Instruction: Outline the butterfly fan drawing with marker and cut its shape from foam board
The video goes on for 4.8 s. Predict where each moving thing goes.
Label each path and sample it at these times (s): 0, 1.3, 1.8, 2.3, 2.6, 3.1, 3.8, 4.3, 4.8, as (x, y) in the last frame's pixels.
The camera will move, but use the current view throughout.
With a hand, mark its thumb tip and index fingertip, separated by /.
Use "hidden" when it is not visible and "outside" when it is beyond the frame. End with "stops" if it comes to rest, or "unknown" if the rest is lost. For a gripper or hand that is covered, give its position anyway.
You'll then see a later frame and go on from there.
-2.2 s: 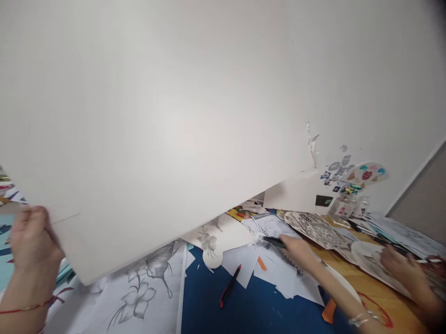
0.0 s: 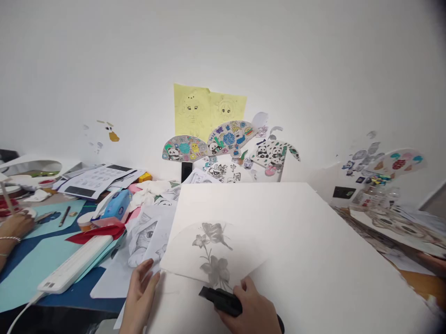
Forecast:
large white foam board: (279, 264) hidden (265, 281) (261, 273) (269, 262) stops
fan-shaped butterfly and flower drawing: (217, 252) hidden (213, 309) (215, 305) stops
dark green utility knife: (233, 304) (323, 282) (333, 282) (289, 246) (271, 225) (256, 203) (253, 199) (243, 201) (244, 205)
right hand: (223, 304)/(233, 302) (302, 276)/(301, 266) (314, 267)/(313, 259) (281, 243)/(284, 234) (269, 224)/(268, 215) (256, 204)/(257, 198) (254, 202)/(255, 197) (245, 205)/(245, 199) (247, 208)/(246, 201)

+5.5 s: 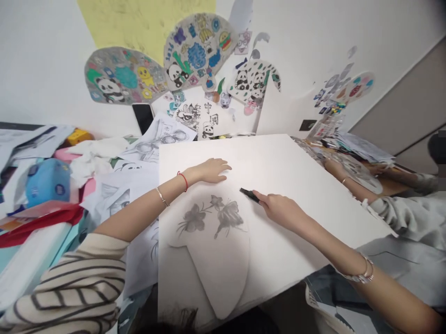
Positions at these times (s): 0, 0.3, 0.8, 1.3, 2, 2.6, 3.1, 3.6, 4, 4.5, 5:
dark green utility knife: (256, 199) (256, 190) (241, 179) (241, 183) (250, 200) (272, 249) (296, 234) (326, 216) (229, 159) (178, 168) (175, 166)
left hand: (225, 176)/(230, 168) (221, 173)/(223, 164) (221, 174)/(224, 161) (232, 174)/(223, 163) (237, 175)/(224, 166) (237, 175)/(225, 165) (238, 175)/(225, 164) (235, 185)/(236, 181) (165, 166)/(162, 160) (164, 169)/(163, 174) (162, 169)/(162, 172)
right hand: (263, 202)/(253, 192) (265, 190)/(255, 184) (252, 186)/(243, 174) (250, 188)/(243, 179) (264, 214)/(251, 196) (304, 286)/(273, 246) unknown

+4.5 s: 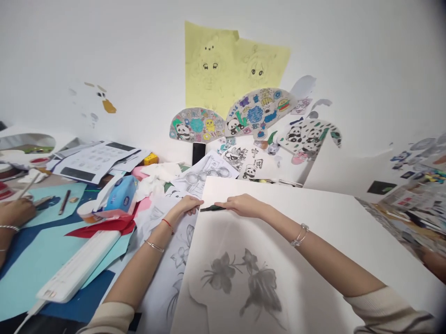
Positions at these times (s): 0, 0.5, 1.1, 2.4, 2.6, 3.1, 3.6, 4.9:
dark green utility knife: (217, 208) (215, 205) (214, 208) (267, 219) (274, 222) (288, 226) (299, 227) (289, 237)
right hand: (230, 208)/(216, 205) (226, 207)/(214, 202) (224, 209)/(214, 205) (284, 222)/(267, 216) (293, 226)/(276, 219) (307, 230)/(289, 222) (316, 232)/(300, 223) (304, 247)/(292, 230)

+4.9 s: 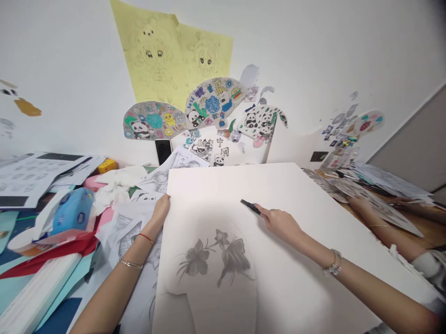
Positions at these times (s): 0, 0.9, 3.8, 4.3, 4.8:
large white foam board: (272, 237) (272, 237) (242, 221) (268, 195) (293, 190)
fan-shaped butterfly and flower drawing: (216, 276) (216, 276) (170, 123) (152, 147) (125, 185)
left hand: (174, 195)/(173, 195) (176, 194)/(176, 197) (170, 185)/(176, 186) (198, 158)/(202, 157) (237, 128)/(240, 130)
right hand: (266, 215)/(257, 204) (266, 221)/(254, 211) (228, 115)/(218, 111) unknown

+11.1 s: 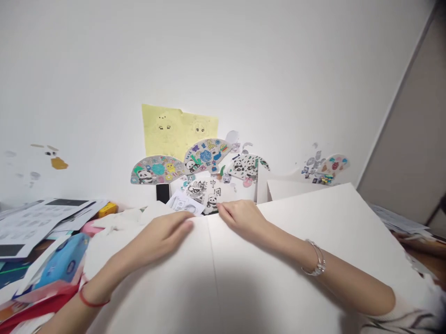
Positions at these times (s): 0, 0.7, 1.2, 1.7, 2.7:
large white foam board: (265, 269) (324, 292) (387, 317) (341, 289) (312, 288)
smaller rectangular white foam board piece: hidden hidden (204, 329) (182, 306) (176, 324)

